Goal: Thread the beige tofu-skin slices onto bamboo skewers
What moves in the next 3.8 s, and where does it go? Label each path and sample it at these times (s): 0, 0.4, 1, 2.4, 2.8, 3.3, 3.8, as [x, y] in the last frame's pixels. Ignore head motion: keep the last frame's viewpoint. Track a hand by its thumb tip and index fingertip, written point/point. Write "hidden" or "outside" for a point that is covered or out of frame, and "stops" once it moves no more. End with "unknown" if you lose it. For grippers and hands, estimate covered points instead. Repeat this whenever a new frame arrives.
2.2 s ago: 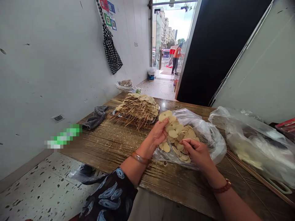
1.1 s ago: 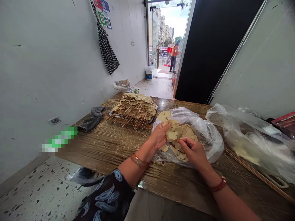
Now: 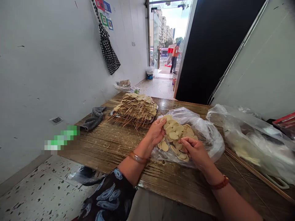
bamboo skewer with tofu-skin slices: [172, 128] [173, 127] [175, 126] [167, 123] [164, 107] [137, 93] [132, 99]
left hand: [169, 119]/[170, 118] [170, 120]/[173, 121] [177, 128]/[176, 125] [173, 125]/[172, 124] [172, 128]/[171, 123] [168, 123]/[170, 122] [172, 127]/[173, 123]
right hand: [181, 140]/[179, 144] [182, 139]/[179, 142] [182, 138]/[180, 142] [181, 142]/[179, 141] [175, 122]/[174, 124] [142, 98]/[142, 104] [144, 99]/[148, 107]

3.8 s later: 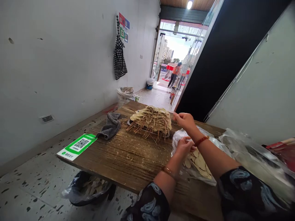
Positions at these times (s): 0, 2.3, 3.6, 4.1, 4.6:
thin bamboo skewer: hidden [245, 171] hidden [225, 155] [225, 156]
left hand: [195, 143]/[194, 139] [195, 149]/[195, 144] [200, 139]/[194, 138] [196, 150]/[196, 151] [199, 151]/[192, 148]
right hand: [174, 114]/[174, 122] [249, 180]/[240, 177] unknown

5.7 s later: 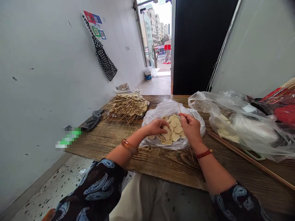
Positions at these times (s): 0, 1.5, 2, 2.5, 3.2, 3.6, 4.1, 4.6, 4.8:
thin bamboo skewer: [184, 124] [187, 121] [188, 121] [188, 122] [181, 124] [175, 125] [171, 127] [170, 128] [169, 128]
beige tofu-skin slice: hidden hidden hidden [164, 128] [163, 123] [163, 119] [163, 115] [159, 114] [160, 115]
right hand: [182, 117]/[178, 115] [187, 114]/[183, 112] unknown

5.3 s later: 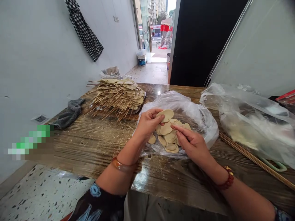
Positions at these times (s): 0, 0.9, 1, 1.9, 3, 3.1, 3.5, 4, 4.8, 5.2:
beige tofu-skin slice: [166, 115] [166, 115] [166, 115] [171, 118] [169, 119] [169, 119] [172, 119] [172, 119] [174, 122] [167, 118]
left hand: [167, 116]/[165, 113] [167, 116]/[165, 112] [167, 116]/[166, 113] [173, 121]/[171, 117] [168, 118]/[167, 118] [169, 118]/[168, 119] [171, 120]/[169, 119] [170, 121]/[168, 119] [173, 118]/[172, 123] [169, 115]/[168, 121]
right hand: [177, 134]/[171, 127] [177, 134]/[170, 127] [177, 134]/[170, 127] [178, 133]/[171, 127] [177, 135]/[171, 126] [177, 135]/[171, 127] [178, 134]/[173, 127] [178, 132]/[173, 130] [177, 132]/[174, 133] [176, 133]/[173, 135]

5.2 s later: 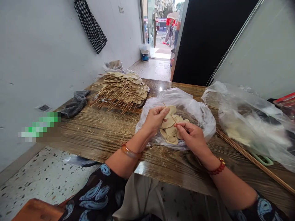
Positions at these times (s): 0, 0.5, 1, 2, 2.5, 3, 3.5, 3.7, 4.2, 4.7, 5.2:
thin bamboo skewer: [175, 122] [186, 118] [188, 116] [176, 124] [174, 128] stops
beige tofu-skin slice: [170, 112] [183, 113] [185, 111] [172, 121] stops
beige tofu-skin slice: hidden hidden [167, 118] [159, 104] [155, 102] [156, 102] [158, 103] [158, 104] [159, 105] [159, 105] [161, 106]
left hand: [172, 109]/[170, 115] [171, 113]/[169, 118] [169, 125]/[167, 122] [160, 105]/[157, 103] [156, 103]/[154, 101] [157, 103]/[154, 101] [158, 104]/[156, 103] [159, 105]/[158, 104] [160, 105]/[158, 104] [157, 104]/[156, 104] [160, 106]/[158, 105]
right hand: [177, 126]/[174, 128] [186, 120]/[183, 122] [189, 118]/[185, 119] [178, 127]/[177, 130] [176, 130]/[175, 133] [176, 130]/[175, 134] [176, 130]/[175, 134] [176, 129]/[175, 134] [176, 129]/[175, 133] stops

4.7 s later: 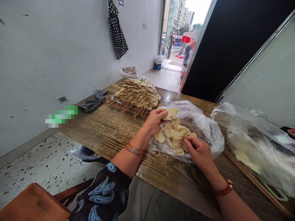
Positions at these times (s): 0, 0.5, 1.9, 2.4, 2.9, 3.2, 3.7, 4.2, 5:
thin bamboo skewer: [182, 136] [182, 136] [184, 135] [183, 135] [181, 134] [181, 133] [183, 133] [196, 126] [193, 127]
beige tofu-skin slice: [179, 133] [180, 133] [182, 131] [181, 131] [178, 128] [179, 129] [181, 131] [196, 124] [193, 124]
beige tofu-skin slice: [171, 114] [173, 115] [180, 120] [180, 121] [175, 117] [177, 118] [181, 121] [195, 116] [192, 116]
left hand: [170, 113]/[168, 113] [172, 115]/[170, 114] [183, 123]/[183, 122] [181, 120]/[184, 120] [179, 117]/[181, 117] [181, 118]/[184, 119] [183, 122]/[187, 122] [180, 122]/[180, 122] [180, 127]/[176, 126]
right hand: [184, 140]/[181, 142] [185, 140]/[182, 141] [186, 138]/[184, 141] [185, 139]/[183, 142] [184, 139]/[179, 140] [184, 139]/[180, 138] [185, 138]/[183, 143] [198, 131]/[194, 133] [196, 133]/[192, 134]

